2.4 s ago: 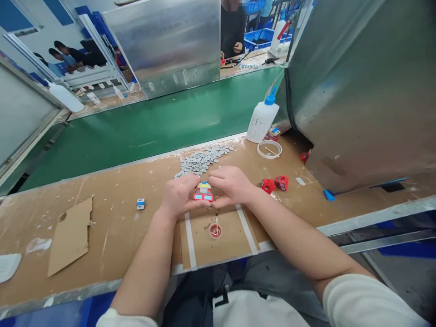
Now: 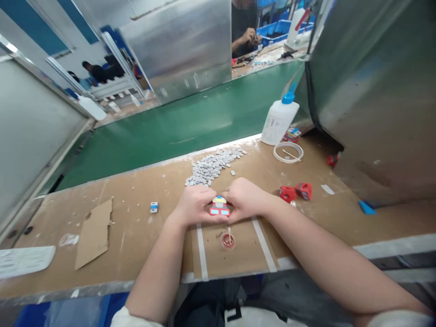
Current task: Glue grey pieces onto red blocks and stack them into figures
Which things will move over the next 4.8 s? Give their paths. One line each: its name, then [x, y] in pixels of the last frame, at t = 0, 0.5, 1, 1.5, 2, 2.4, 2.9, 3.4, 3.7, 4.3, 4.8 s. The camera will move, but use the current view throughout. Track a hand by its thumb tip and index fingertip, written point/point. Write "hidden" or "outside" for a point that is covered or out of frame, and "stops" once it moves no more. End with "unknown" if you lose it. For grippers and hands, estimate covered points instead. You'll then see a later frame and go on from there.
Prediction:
red block figure with blue and white head: [219, 206] [214, 203] [218, 209] [217, 213] [215, 202] [209, 190] [198, 187] [206, 188] [201, 187] [217, 192] [210, 153]
left hand: [230, 219]/[206, 208] [222, 204]/[208, 205] [224, 219]/[204, 209] [226, 227]/[204, 212] [228, 210]/[211, 197] [219, 192]/[214, 176] [187, 176]/[207, 181] [187, 179]/[207, 185] [179, 177]/[200, 185] [225, 198]/[215, 183] [213, 178]/[205, 164]
right hand: [220, 218]/[230, 207] [213, 211]/[230, 200] [216, 219]/[233, 205] [217, 224]/[235, 210] [224, 208]/[219, 197] [210, 192]/[211, 186] [214, 207]/[205, 175] [202, 217]/[201, 174] [202, 219]/[198, 174] [216, 178]/[208, 173] [209, 156]/[212, 154]

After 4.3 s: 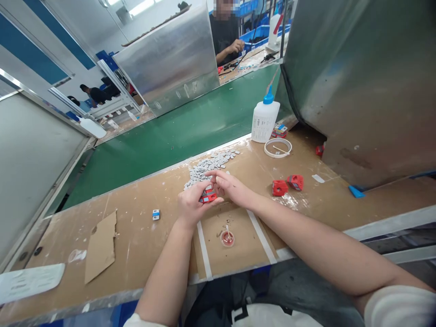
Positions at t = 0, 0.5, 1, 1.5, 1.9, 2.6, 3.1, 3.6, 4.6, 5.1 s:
red block figure with blue and white head: [209, 192] [189, 162] [219, 133] stops
red block with grey stripes: [279, 188] [279, 188] [279, 188] [272, 178] [206, 183] [207, 188] [208, 192] [218, 197] [213, 192] [206, 189]
glue-tipped cotton swab: [228, 233] [228, 233] [228, 233] [228, 233] [228, 233] [227, 234] [230, 234] [230, 193] [230, 231] [229, 232]
left hand: [221, 198]/[211, 185] [210, 180]/[200, 168] [216, 183]/[217, 187] [222, 188]/[223, 187] [218, 183]/[219, 172] [209, 176]/[216, 179] [206, 171]/[218, 187] [220, 179]/[222, 192] [214, 173]/[218, 191] [205, 168]/[213, 185]
right hand: [210, 180]/[204, 176] [204, 160]/[207, 157] [208, 129]/[212, 129] [273, 188]/[271, 178] [221, 200]/[223, 192] [222, 232]/[243, 227] [224, 228]/[246, 222] [232, 184]/[249, 196] [222, 236]/[245, 228] [230, 174]/[232, 174]

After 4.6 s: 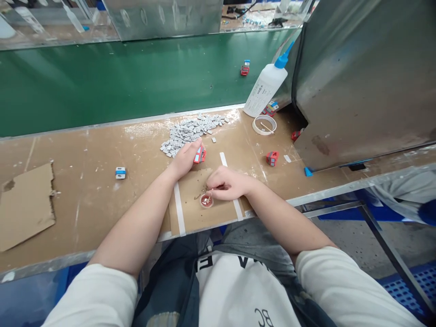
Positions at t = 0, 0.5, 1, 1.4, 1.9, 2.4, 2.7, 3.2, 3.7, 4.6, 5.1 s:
red block with grey stripes: [200, 154] [189, 149] [189, 148] [193, 146] [200, 146] [199, 147] [198, 147] [201, 147] [204, 147] [206, 149] [205, 150]
small grey piece: [214, 140] [211, 141] [205, 143] [206, 143] [205, 146] [215, 137] [216, 136] [205, 147] [204, 149] stops
left hand: [203, 134]/[201, 156] [194, 126]/[196, 149] [196, 127]/[197, 149] [196, 127]/[197, 147] [198, 129]/[198, 149] [197, 129]/[197, 150] [197, 129]/[198, 150] [197, 131]/[198, 149] [198, 132]/[199, 150] [193, 134]/[199, 151] [191, 138]/[196, 150]
right hand: [204, 198]/[225, 193] [213, 141]/[216, 142] [204, 146]/[208, 145] [207, 145]/[205, 143] [203, 145]/[206, 145] [214, 137]/[214, 138] [214, 137]/[213, 139] [206, 146]/[206, 147] [205, 148]/[205, 151] [205, 149]/[204, 156] [204, 151]/[206, 157]

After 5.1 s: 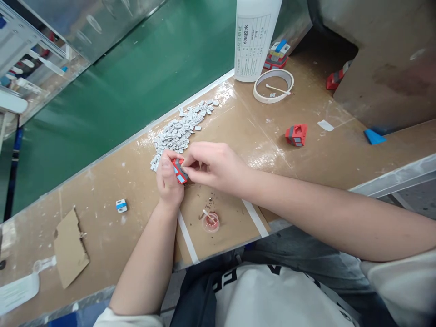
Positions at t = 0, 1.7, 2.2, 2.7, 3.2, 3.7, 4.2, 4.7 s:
red block with grey stripes: [181, 171] [180, 183] [177, 185] [177, 180] [175, 180] [170, 178] [163, 176] [172, 160]
small grey piece: [184, 168] hidden hidden [182, 179] [179, 179] hidden hidden hidden
left hand: [161, 159]/[183, 163] [162, 180]/[183, 175] [164, 181]/[183, 178] [161, 166]/[182, 174] [156, 163]/[179, 173] [158, 153]/[176, 173] [142, 151]/[163, 172] [153, 145]/[173, 151]
right hand: [186, 167]/[191, 174] [184, 184]/[193, 188] [182, 186]/[199, 191] [186, 183]/[198, 187] [185, 184]/[199, 184] [185, 182]/[198, 185] [202, 220]/[224, 213] [207, 219]/[223, 217]

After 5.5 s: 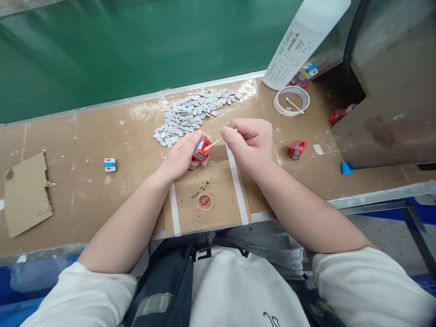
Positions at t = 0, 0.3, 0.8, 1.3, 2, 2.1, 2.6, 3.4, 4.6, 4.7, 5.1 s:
red block with grey stripes: [202, 150] [202, 149] [200, 149] [180, 133] [189, 146] [192, 147] [198, 150] [199, 158] [194, 148] [195, 149] [192, 151]
glue-tipped cotton swab: [218, 142] [214, 140] [216, 138] [203, 198] stops
small grey piece: hidden hidden hidden [183, 129] [193, 145] [196, 146] [200, 146] [203, 157] hidden hidden hidden
white cotton swab: [294, 104] [294, 104] [294, 104] [294, 104] [294, 104] [294, 104] [294, 104] [294, 104] [286, 99] [287, 102] [232, 110]
left hand: [207, 131]/[210, 143] [199, 127]/[204, 140] [201, 128]/[207, 141] [178, 129]/[190, 132] [177, 119]/[203, 146] [176, 113]/[203, 148] [186, 113]/[204, 152] [186, 117]/[204, 159] [190, 118]/[198, 160] [193, 120]/[196, 161] [195, 128]/[193, 160]
right hand: [217, 124]/[238, 145] [211, 127]/[229, 144] [212, 124]/[229, 143] [200, 206]/[222, 206] [188, 162]/[192, 143] [189, 162]/[196, 142] [246, 120]/[244, 123] [194, 172]/[198, 150] [285, 107]/[287, 105] [290, 106]/[290, 106] [243, 94]/[229, 95]

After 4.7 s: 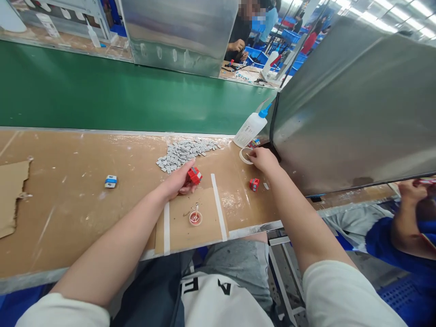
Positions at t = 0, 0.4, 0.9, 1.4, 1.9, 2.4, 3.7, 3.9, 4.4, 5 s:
white cotton swab: [248, 155] [224, 156] [217, 165] [210, 171] stops
left hand: [196, 157]/[193, 184] [195, 162]/[191, 184] [198, 165]/[189, 186] [197, 168]/[189, 186] stops
right hand: [250, 158]/[250, 158] [228, 150]/[221, 148] [217, 166]/[211, 171] [207, 173]/[203, 177] stops

